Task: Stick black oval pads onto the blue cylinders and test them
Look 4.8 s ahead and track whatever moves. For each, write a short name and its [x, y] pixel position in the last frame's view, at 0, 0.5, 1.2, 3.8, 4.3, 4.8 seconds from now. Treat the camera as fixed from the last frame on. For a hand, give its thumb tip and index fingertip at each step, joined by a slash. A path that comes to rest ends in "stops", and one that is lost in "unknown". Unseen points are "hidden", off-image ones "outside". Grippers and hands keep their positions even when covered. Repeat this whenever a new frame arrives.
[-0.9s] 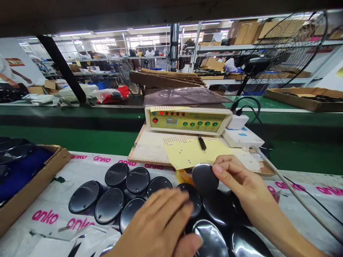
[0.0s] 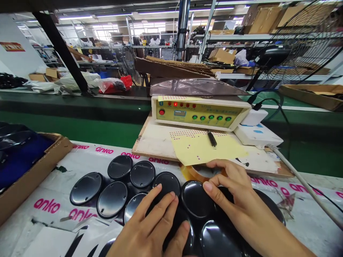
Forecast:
left hand: [190, 245]/[188, 226] [192, 249]/[188, 225] [193, 252]/[188, 226] unknown
right hand: [205, 181]/[206, 194] [204, 182]/[207, 193] [204, 184]/[210, 193] [251, 117]/[244, 118] unknown

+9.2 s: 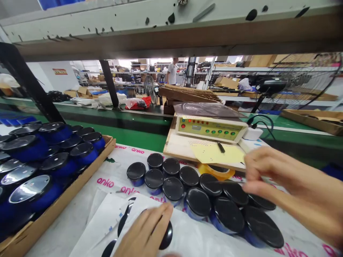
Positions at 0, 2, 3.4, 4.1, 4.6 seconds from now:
black oval pad: hidden [206, 161] [190, 174] stops

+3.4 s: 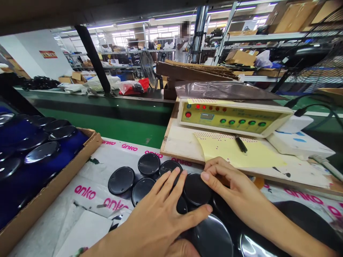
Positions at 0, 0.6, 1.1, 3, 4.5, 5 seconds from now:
left hand: outside/[213, 206] outside/[211, 206] outside/[211, 204] [158, 253]/[150, 236] unknown
right hand: [203, 171]/[209, 185] [201, 173]/[209, 184] [201, 174]/[210, 186] outside outside outside

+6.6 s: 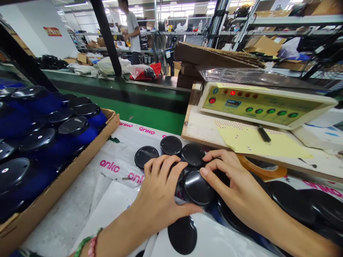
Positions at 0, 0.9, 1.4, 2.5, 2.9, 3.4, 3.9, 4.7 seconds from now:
black oval pad: [198, 187] [196, 187] [195, 187] [209, 199] [209, 199] [209, 199] [209, 199] hidden
black oval pad: [182, 233] [182, 233] [182, 233] [170, 224] [196, 244] [216, 132] [268, 138] [219, 185]
blue cylinder with black top: [170, 171] [170, 171] [170, 171] [170, 171] [170, 171] [170, 173] [198, 161] [205, 184]
right hand: [204, 167]/[205, 177] [203, 171]/[207, 179] [202, 171]/[205, 179] outside/[175, 249] [234, 240]/[216, 237] [236, 134]/[221, 133] [311, 134]/[297, 144] [242, 171]/[241, 188]

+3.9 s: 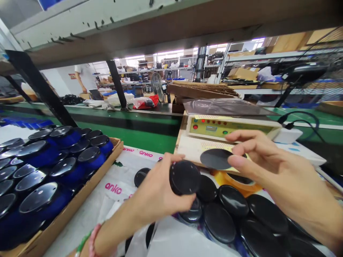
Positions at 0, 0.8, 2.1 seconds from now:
black oval pad: [217, 158] [194, 197] [195, 206]
blue cylinder with black top: [184, 179] [189, 200] [189, 208]
left hand: [190, 192]/[185, 161] [200, 210]/[192, 180] [202, 213]/[194, 184]
right hand: [227, 156]/[228, 162] [205, 183]/[207, 196] [203, 194]/[221, 206]

